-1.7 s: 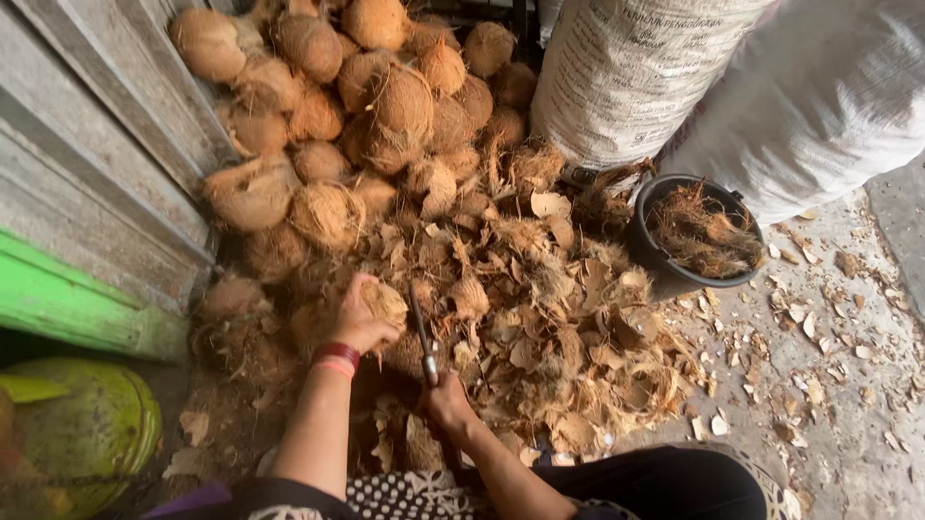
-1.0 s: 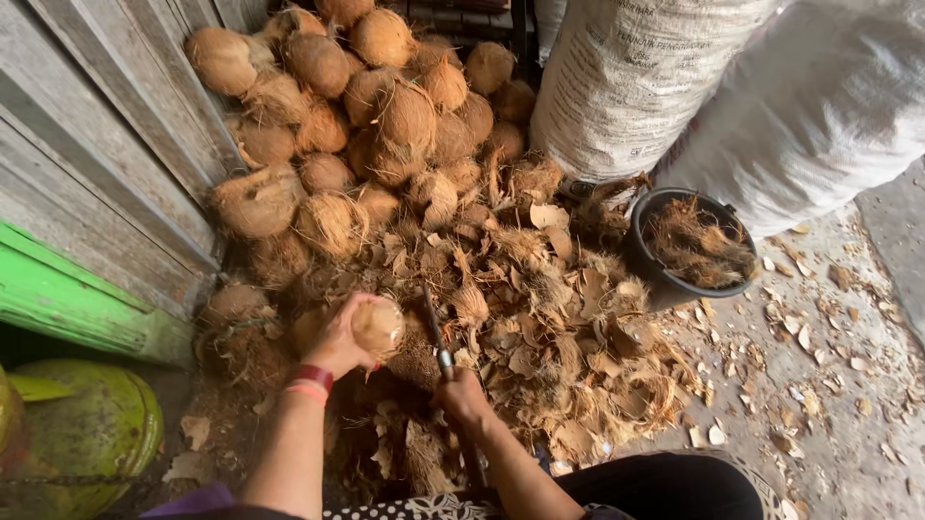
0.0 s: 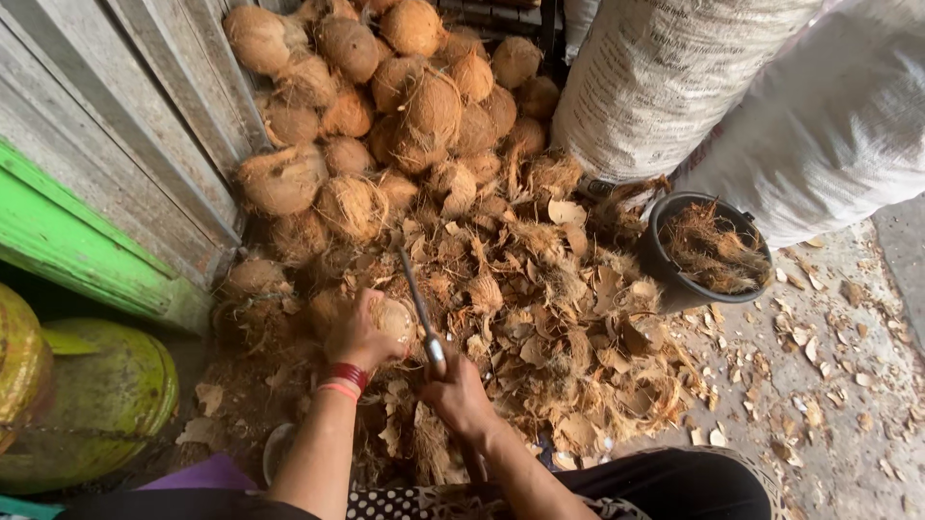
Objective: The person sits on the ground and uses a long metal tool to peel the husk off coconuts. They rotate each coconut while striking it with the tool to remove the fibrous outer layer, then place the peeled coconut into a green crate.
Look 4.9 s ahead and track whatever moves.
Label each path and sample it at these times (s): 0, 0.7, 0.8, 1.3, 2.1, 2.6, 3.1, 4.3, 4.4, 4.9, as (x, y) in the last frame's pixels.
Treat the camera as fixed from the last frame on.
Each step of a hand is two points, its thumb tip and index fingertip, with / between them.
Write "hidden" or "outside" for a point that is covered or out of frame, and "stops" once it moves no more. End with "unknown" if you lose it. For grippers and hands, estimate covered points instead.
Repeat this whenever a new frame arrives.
partly peeled coconut: (389, 324) (386, 324) (387, 327) (395, 319) (395, 316) (391, 317) (387, 320) (385, 329) (386, 335) (377, 339)
long metal blade with wooden handle: (434, 350) (429, 375) (445, 371) (436, 358) (440, 346) (460, 335) (437, 344) (438, 371) (426, 372) (412, 369)
left hand: (402, 353)/(381, 300) (400, 353)/(376, 298) (398, 356)/(379, 300) (409, 352)/(390, 290) (408, 348)/(390, 294) (403, 350)/(391, 291) (402, 355)/(391, 296) (393, 364)/(386, 302) (385, 368)/(377, 299) (385, 369)/(368, 304)
right hand: (432, 391)/(430, 383) (426, 392)/(419, 386) (435, 390)/(427, 389) (441, 379)/(434, 373) (434, 385)/(435, 373) (446, 373)/(454, 366) (427, 386)/(434, 379) (422, 391)/(425, 381) (417, 400)/(414, 389) (415, 397)/(408, 394)

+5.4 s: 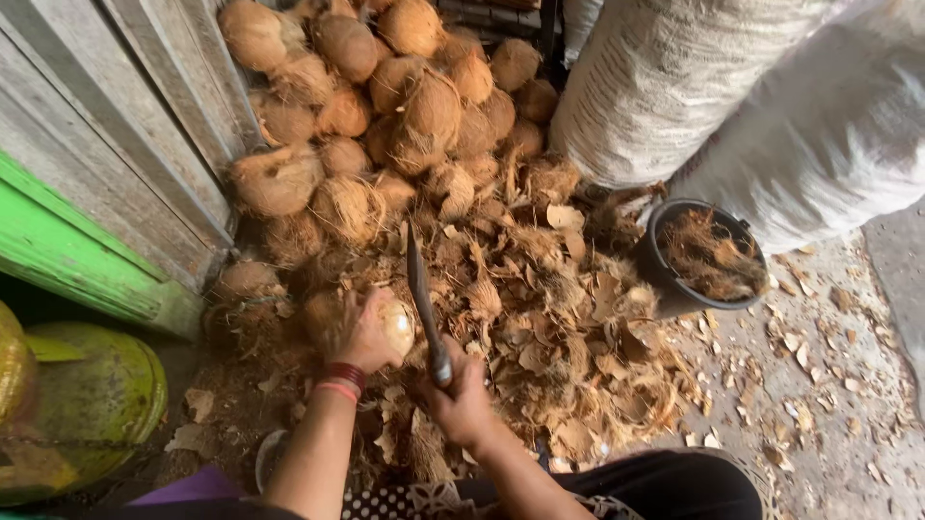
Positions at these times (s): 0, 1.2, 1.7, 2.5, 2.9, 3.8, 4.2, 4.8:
left hand: (405, 364)/(392, 303) (377, 366)/(373, 299) (394, 356)/(383, 296) (388, 358)/(370, 295) (396, 360)/(374, 300) (410, 343)/(359, 299) (396, 349)/(360, 301) (393, 367)/(379, 300)

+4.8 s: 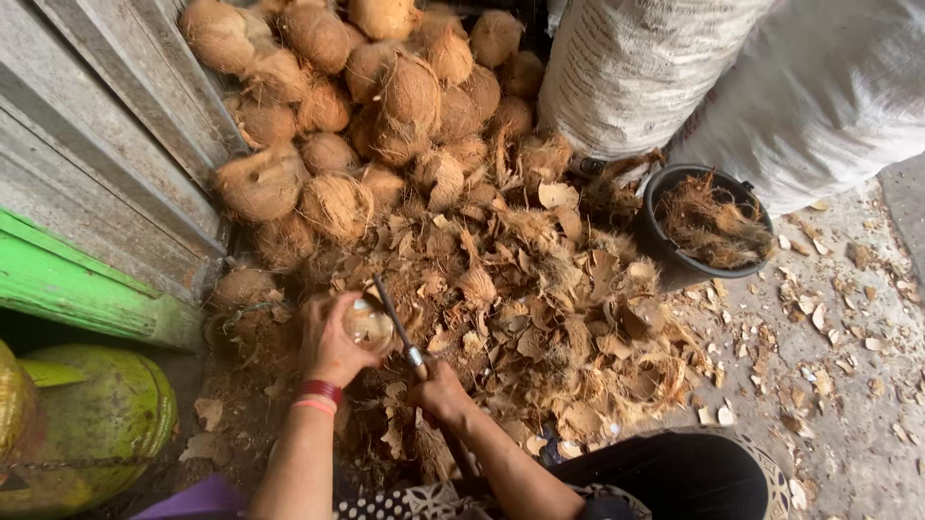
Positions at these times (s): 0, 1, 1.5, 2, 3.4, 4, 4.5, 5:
partly peeled coconut: (364, 326) (364, 331) (358, 326) (365, 327) outside outside outside outside
long metal blade with wooden handle: (413, 357) (434, 348) (432, 344) (424, 363) outside outside outside outside
left hand: (384, 362)/(362, 297) (383, 373)/(346, 299) (384, 364)/(350, 296) (390, 351)/(349, 297) outside outside outside outside
right hand: (412, 398)/(412, 389) (422, 387)/(427, 381) (420, 386)/(428, 377) (416, 400)/(423, 386) outside outside outside outside

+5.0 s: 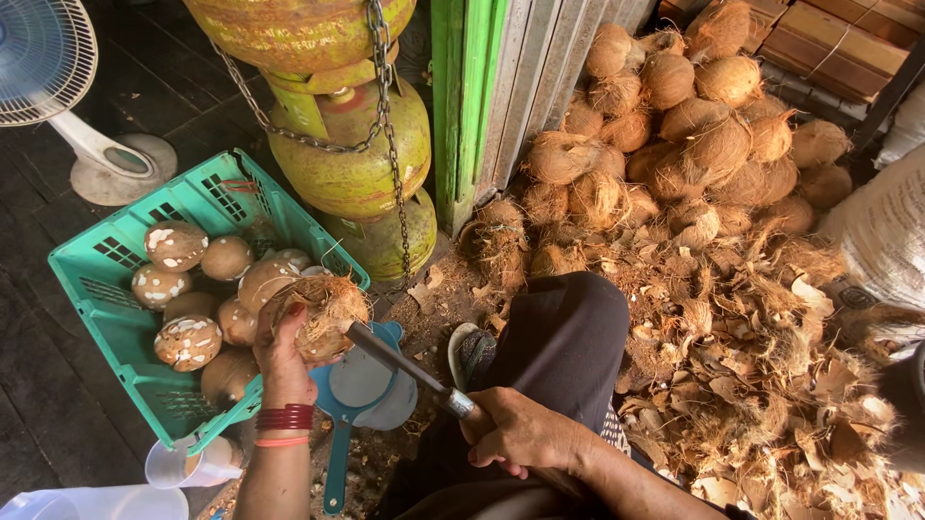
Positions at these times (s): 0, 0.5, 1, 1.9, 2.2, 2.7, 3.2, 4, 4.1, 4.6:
partly peeled coconut: (318, 318) (320, 322) (318, 321) (308, 315) (320, 315) (333, 324) (320, 322) (331, 293) (352, 259) (645, 261)
long metal blade with wooden handle: (460, 404) (460, 405) (442, 402) (436, 401) (480, 398) (480, 359) (407, 358) (515, 300) (585, 278) (642, 346)
left hand: (296, 311)/(290, 289) (294, 315)/(293, 295) (314, 316)/(288, 295) (325, 322)/(278, 290) (339, 328)/(300, 291) (361, 332)/(315, 290) (356, 337)/(282, 297) (303, 276)/(319, 270) (315, 239)/(354, 234) (653, 238)/(621, 227)
right hand: (472, 460)/(485, 443) (478, 461)/(486, 446) (470, 434)/(464, 429) (460, 440)/(461, 433) (501, 442)/(502, 430) (488, 409)/(496, 393) (427, 419)/(433, 397) (508, 364)/(512, 347) (573, 340)/(577, 326) (629, 367)/(631, 368)

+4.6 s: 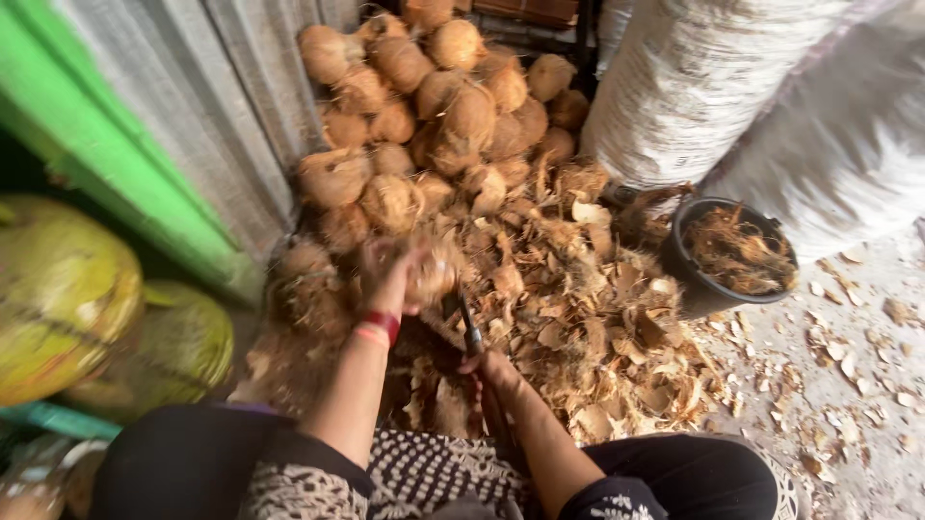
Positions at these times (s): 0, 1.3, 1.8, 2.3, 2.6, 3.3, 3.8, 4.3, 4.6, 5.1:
partly peeled coconut: (423, 272) (450, 305) (429, 319) (433, 324) (416, 319) (420, 317) (418, 314) (426, 311) (430, 321) (437, 317)
long metal blade with wooden handle: (473, 339) (483, 354) (471, 348) (475, 375) (472, 356) (460, 350) (457, 350) (468, 364) (475, 350) (470, 349)
left hand: (415, 250)/(391, 244) (461, 333)/(447, 281) (442, 344)/(421, 293) (441, 354)/(429, 295) (428, 354)/(418, 297) (434, 347)/(420, 293) (428, 344)/(419, 291) (430, 343)/(427, 290) (441, 348)/(430, 293) (448, 343)/(438, 291)
right hand: (468, 366)/(470, 366) (474, 380)/(479, 366) (467, 382)/(465, 376) (466, 393)/(468, 391) (460, 394)/(468, 388) (456, 376)/(451, 376) (453, 378)/(455, 376) (462, 381)/(457, 372) (468, 384)/(465, 374) (469, 384)/(467, 368)

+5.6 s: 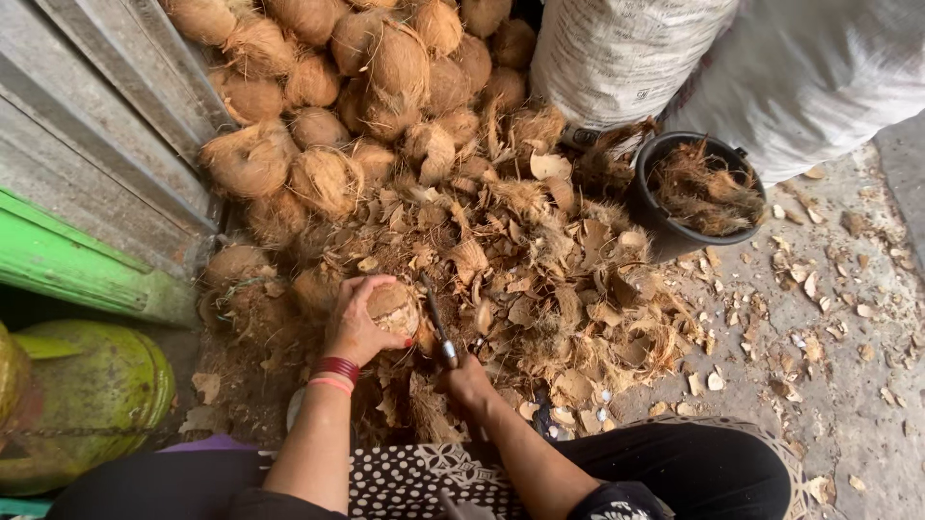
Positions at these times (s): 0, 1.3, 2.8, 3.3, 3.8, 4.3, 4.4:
partly peeled coconut: (390, 311) (390, 317) (367, 308) (267, 310) hidden hidden hidden
long metal blade with wooden handle: (448, 352) (433, 361) (417, 337) (441, 338) (437, 353) (452, 378) (465, 382)
left hand: (405, 346)/(392, 288) (409, 344)/(385, 285) (385, 342)/(368, 280) (296, 306)/(228, 310) (254, 367)/(205, 357) (270, 204)/(255, 161) (269, 191)/(257, 145)
right hand: (444, 377)/(441, 379) (424, 397)/(430, 380) (418, 380)/(419, 369) (438, 372)/(436, 375) (438, 374)/(435, 387) (443, 377)/(443, 380) (449, 369)/(450, 373)

